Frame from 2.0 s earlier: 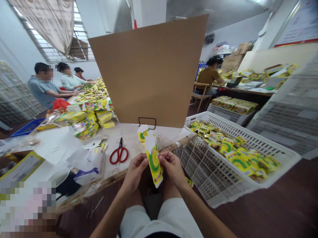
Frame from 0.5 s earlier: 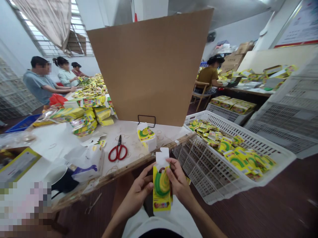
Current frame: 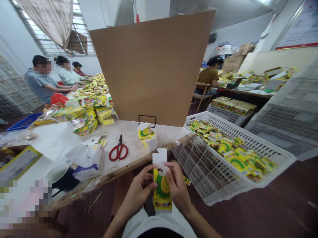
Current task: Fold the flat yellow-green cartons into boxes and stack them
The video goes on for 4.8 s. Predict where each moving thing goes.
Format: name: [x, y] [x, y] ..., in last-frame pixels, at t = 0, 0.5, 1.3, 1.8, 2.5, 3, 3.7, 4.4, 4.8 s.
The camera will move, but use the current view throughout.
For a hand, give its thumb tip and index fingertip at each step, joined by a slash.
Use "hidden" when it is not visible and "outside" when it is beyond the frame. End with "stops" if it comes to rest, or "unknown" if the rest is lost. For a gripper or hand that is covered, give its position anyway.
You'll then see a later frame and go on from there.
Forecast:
yellow-green carton: [162, 184] [160, 183] [159, 184] [161, 186] [232, 120] hidden hidden hidden hidden
yellow-green carton: [146, 134] [146, 134] [146, 134] [146, 134] [146, 134] [144, 131] [147, 164] [153, 179] [155, 182]
left hand: [159, 184]/[158, 169] [157, 183]/[153, 171] [157, 182]/[156, 167] [158, 180]/[156, 166] [151, 142]/[148, 136] [143, 142]/[141, 149] [148, 162]/[152, 157] [153, 177]/[149, 169] [154, 178]/[152, 163]
right hand: [168, 170]/[165, 166] [165, 176]/[162, 166] [164, 171]/[160, 166] [162, 174]/[160, 166] [181, 152]/[183, 151] [168, 154]/[167, 152] [153, 167]/[154, 166] [159, 170]/[155, 165] [165, 161]/[161, 158]

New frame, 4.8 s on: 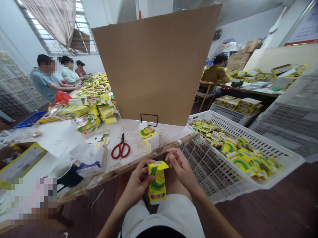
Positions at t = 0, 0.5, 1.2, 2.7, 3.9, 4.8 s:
yellow-green carton: [147, 132] [147, 132] [147, 132] [154, 161] [161, 180] [163, 179]
left hand: [156, 176]/[154, 161] [157, 176]/[155, 161] [163, 175]/[158, 161] [153, 160]/[159, 156] [160, 179]/[156, 167] [162, 175]/[159, 160]
right hand: [166, 160]/[163, 156] [158, 171]/[156, 159] unknown

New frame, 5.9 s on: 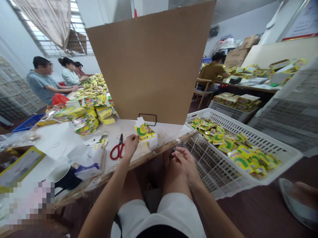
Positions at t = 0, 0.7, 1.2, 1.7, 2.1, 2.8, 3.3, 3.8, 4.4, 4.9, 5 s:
yellow-green carton: [143, 131] [156, 145] [155, 142] [153, 150] [151, 160] [152, 167] [156, 176] [156, 180] [156, 177] [156, 178] [163, 166]
left hand: [141, 134]/[140, 139] [153, 151]/[156, 155] [148, 146]/[149, 153] [145, 145]/[150, 146] [149, 164]/[155, 155] [151, 167]/[144, 151] [155, 176]/[149, 165] [157, 179]/[152, 160] [156, 175]/[153, 160] [158, 173]/[155, 159] [158, 163]/[157, 149]
right hand: [175, 152]/[176, 150] [163, 148]/[162, 149] [164, 149]/[163, 149] [160, 156]/[159, 155] [158, 163]/[157, 161] [158, 167]/[160, 149] [161, 165]/[157, 160] [168, 158]/[163, 150] [157, 170]/[157, 158] [162, 164]/[161, 161] [175, 154]/[174, 152]

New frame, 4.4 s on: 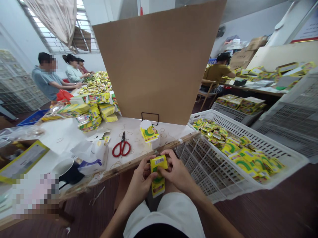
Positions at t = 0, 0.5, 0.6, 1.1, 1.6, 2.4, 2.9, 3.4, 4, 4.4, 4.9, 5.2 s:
yellow-green carton: [158, 175] [159, 176] [166, 165] hidden hidden hidden hidden hidden hidden hidden hidden hidden
yellow-green carton: [149, 132] [149, 132] [149, 132] [150, 132] [159, 131] [147, 164] [151, 164] [152, 162] [158, 176] [160, 180] [159, 177] [158, 176]
left hand: [158, 173]/[156, 158] [161, 171]/[157, 158] [161, 162]/[160, 148] [152, 140]/[149, 134] [151, 138]/[147, 129] [135, 157]/[148, 148] [149, 158]/[153, 156] [152, 164]/[140, 151] [157, 178]/[154, 168] [159, 180]/[156, 166] [158, 174]/[155, 160] [158, 173]/[156, 158]
right hand: [160, 169]/[159, 156] [165, 162]/[163, 159] [178, 153]/[177, 151] [176, 145]/[177, 143] [167, 138]/[168, 140] [156, 161]/[157, 166] [155, 164]/[153, 166] [159, 164]/[158, 157] [162, 168]/[159, 161] [163, 167]/[163, 172] [163, 165]/[160, 160] [160, 169]/[160, 157]

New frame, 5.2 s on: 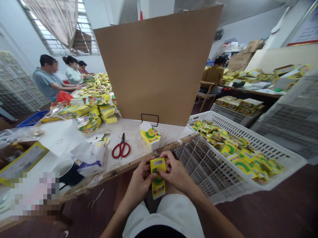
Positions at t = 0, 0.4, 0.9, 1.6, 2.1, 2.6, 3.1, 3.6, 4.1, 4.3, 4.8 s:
yellow-green carton: [158, 177] [159, 176] [247, 146] hidden hidden hidden hidden hidden hidden hidden hidden
yellow-green carton: [150, 134] [150, 134] [146, 127] [155, 128] [152, 156] [149, 161] [151, 176] [150, 169] [151, 172] [152, 178] [153, 180]
left hand: [158, 174]/[155, 159] [160, 172]/[157, 158] [155, 140]/[155, 134] [151, 138]/[155, 132] [150, 153]/[156, 149] [148, 159]/[153, 160] [150, 165]/[156, 172] [151, 163]/[153, 164] [150, 170]/[145, 158] [153, 176]/[148, 167] [153, 177]/[150, 160]
right hand: [160, 170]/[159, 158] [162, 165]/[160, 158] [182, 150]/[183, 147] [162, 129]/[163, 131] [158, 160]/[157, 158] [155, 164]/[156, 157] [157, 170]/[153, 167] [153, 172]/[150, 169] [156, 171]/[156, 156] [156, 172]/[154, 168] [161, 162]/[156, 160]

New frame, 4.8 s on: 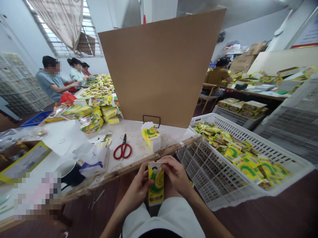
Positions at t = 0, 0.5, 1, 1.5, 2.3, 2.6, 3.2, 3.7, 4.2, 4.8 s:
yellow-green carton: [156, 182] [157, 181] [164, 174] hidden hidden hidden hidden hidden hidden hidden
yellow-green carton: [150, 132] [150, 132] [150, 132] [154, 132] [153, 155] [152, 160] [155, 175] [157, 173] [159, 182] [158, 180]
left hand: [155, 179]/[152, 162] [156, 177]/[154, 163] [159, 169]/[157, 156] [161, 151]/[162, 141] [152, 157]/[158, 154] [152, 158]/[155, 157] [153, 174]/[150, 160] [155, 172]/[149, 162] [158, 181]/[154, 169] [157, 176]/[155, 163]
right hand: [164, 165]/[158, 162] [158, 171]/[157, 162] [173, 159]/[169, 156] [171, 141]/[170, 140] [161, 163]/[160, 160] [158, 165]/[160, 168] [160, 168]/[158, 160] [161, 170]/[159, 156] [163, 169]/[161, 172] [161, 170]/[157, 161]

